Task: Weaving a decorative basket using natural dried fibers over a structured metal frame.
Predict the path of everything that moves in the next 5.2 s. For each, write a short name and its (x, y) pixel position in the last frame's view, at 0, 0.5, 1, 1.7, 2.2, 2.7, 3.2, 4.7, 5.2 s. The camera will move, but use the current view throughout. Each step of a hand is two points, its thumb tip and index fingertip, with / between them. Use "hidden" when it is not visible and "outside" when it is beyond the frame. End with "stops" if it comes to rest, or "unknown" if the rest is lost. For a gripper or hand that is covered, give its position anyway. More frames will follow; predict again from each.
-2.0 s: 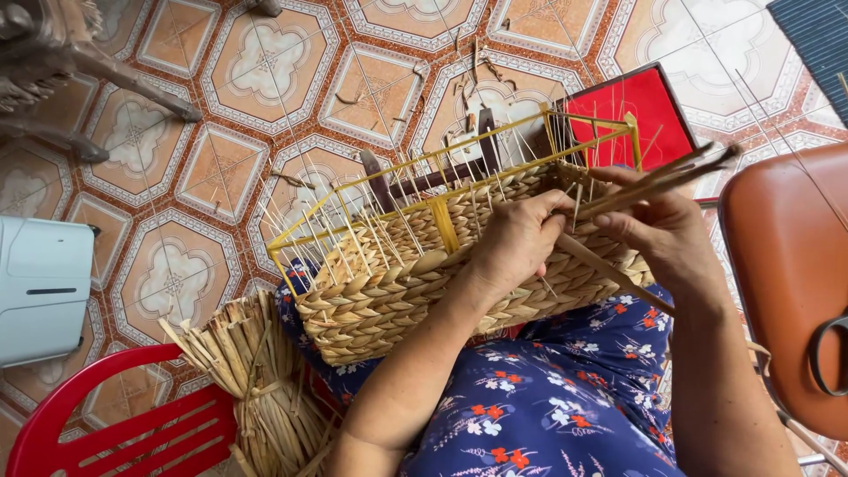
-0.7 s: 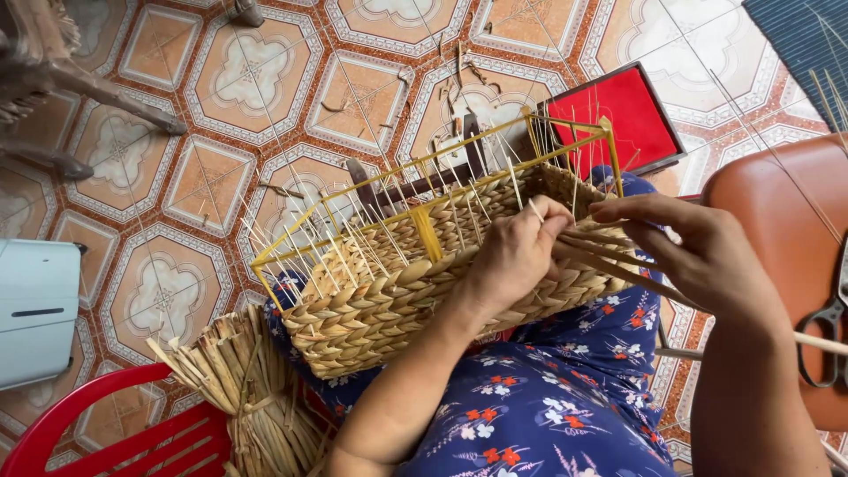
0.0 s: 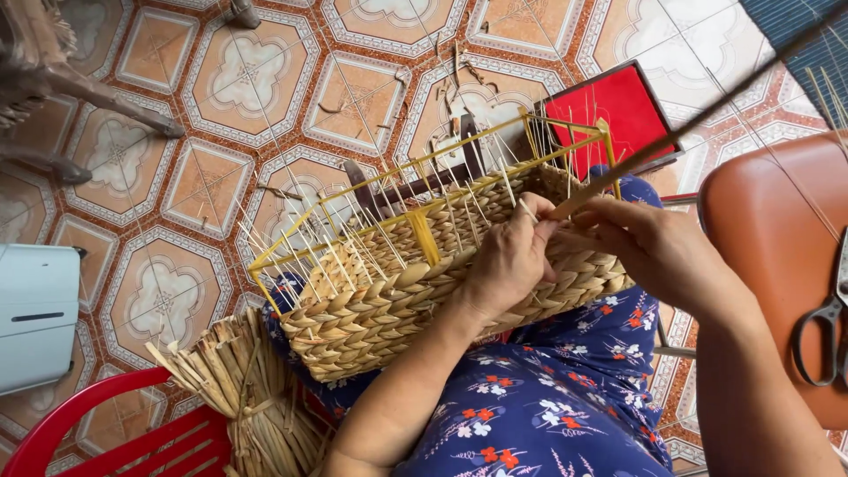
left hand: (554, 220)/(550, 219) (557, 210)/(555, 211) (547, 216)/(549, 195) (574, 210)/(574, 201) (572, 212)/(567, 203) (584, 204)/(583, 203) (598, 200)/(601, 189) (202, 455)/(197, 448) (170, 440)/(179, 432)
right hand: (605, 228)/(583, 205) (604, 212)/(587, 197) (641, 202)/(637, 197) (613, 239)/(607, 234) (626, 197)/(613, 182) (614, 201)/(606, 179) (620, 199)/(630, 190) unknown

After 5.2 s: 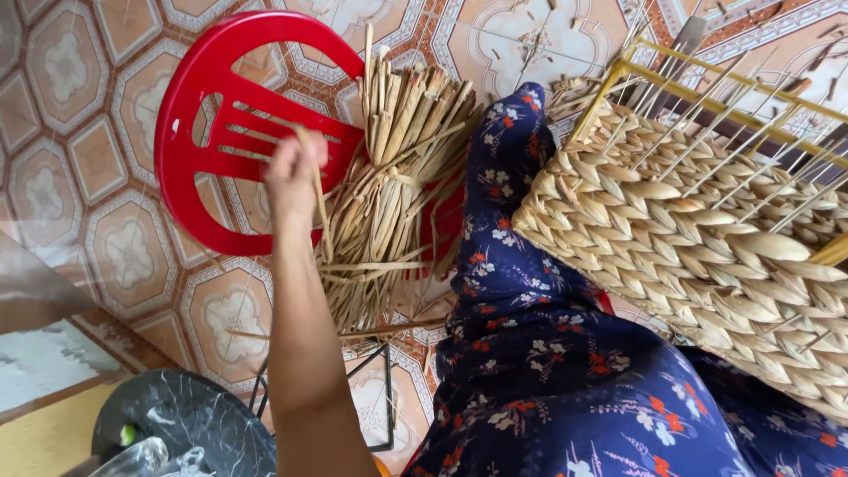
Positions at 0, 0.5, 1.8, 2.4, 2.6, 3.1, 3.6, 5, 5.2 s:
woven basket on yellow metal frame: hidden hidden (830, 252) (810, 240) (791, 245) (831, 260) (762, 240) (771, 249) (742, 244)
long dried fiber strand: (318, 192) hidden outside outside outside outside outside outside outside
left hand: (311, 149)/(319, 149) (752, 246)/(755, 230) outside outside outside outside outside outside outside

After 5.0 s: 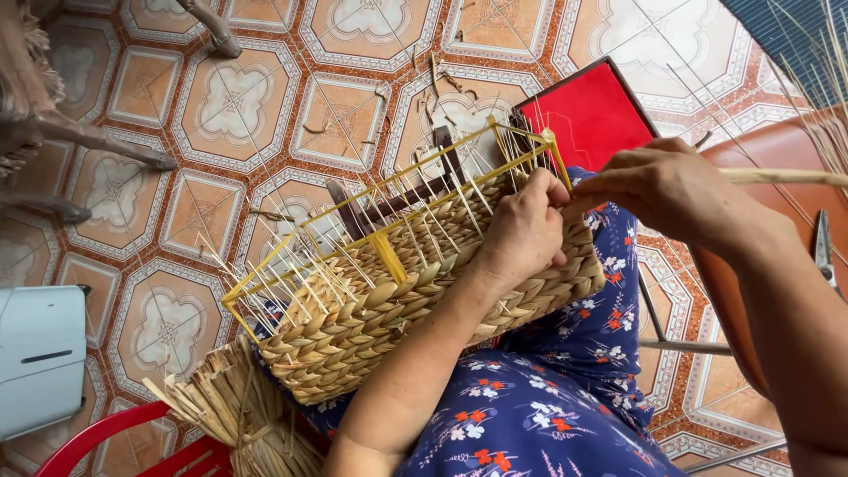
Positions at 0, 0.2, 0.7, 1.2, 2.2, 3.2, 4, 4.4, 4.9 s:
woven basket on yellow metal frame: (417, 270) (416, 274) (378, 244) (421, 255) (389, 355) (401, 357) (395, 366) (385, 366) (400, 346)
long dried fiber strand: (768, 175) (751, 148) (563, 11) (330, 181) (463, 455) (420, 350) (438, 400) (409, 384) (378, 365)
left hand: (553, 203)/(561, 196) (582, 197)/(566, 196) (470, 70)/(460, 74) (252, 320)/(232, 296) (314, 395)/(291, 390) (310, 374)/(310, 375) (302, 402)/(310, 387) (309, 406)/(305, 400) (326, 382)/(324, 385)
right hand: (595, 201)/(577, 191) (582, 195)/(570, 184) (628, 177)/(619, 163) (623, 177)/(552, 135) (573, 334)/(580, 282) (344, 415)/(310, 349) (420, 476)/(385, 426) (392, 395)/(348, 357) (378, 373)/(336, 341)

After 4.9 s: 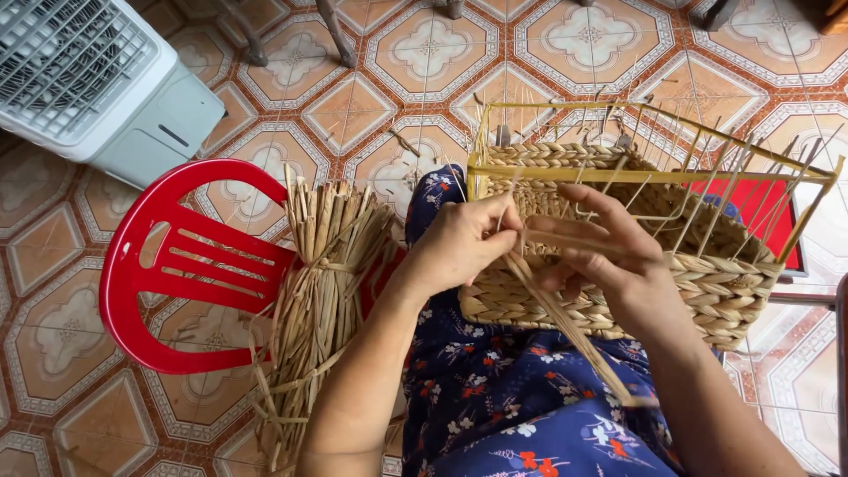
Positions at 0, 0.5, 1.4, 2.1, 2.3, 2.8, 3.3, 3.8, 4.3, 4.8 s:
long dried fiber strand: (583, 241) (587, 325) (584, 336) (657, 222) (638, 283) (691, 215) (691, 276) (722, 277) (599, 299) (614, 322)
left hand: (518, 234)/(513, 236) (508, 232)/(521, 208) (521, 214)/(514, 204) (532, 231)/(528, 224) (523, 238)/(526, 229) (540, 236)/(538, 237) (542, 226)/(548, 208) (569, 263)/(577, 219) (553, 230)/(552, 226) (575, 243)/(592, 229)
right hand: (574, 249)/(562, 204) (605, 257)/(596, 242) (538, 278)/(529, 262) (588, 274)/(572, 230) (573, 264)/(555, 223) (633, 250)/(620, 231) (695, 269)/(674, 260) (649, 288)/(638, 255) (596, 258)/(579, 248) (631, 247)/(640, 242)

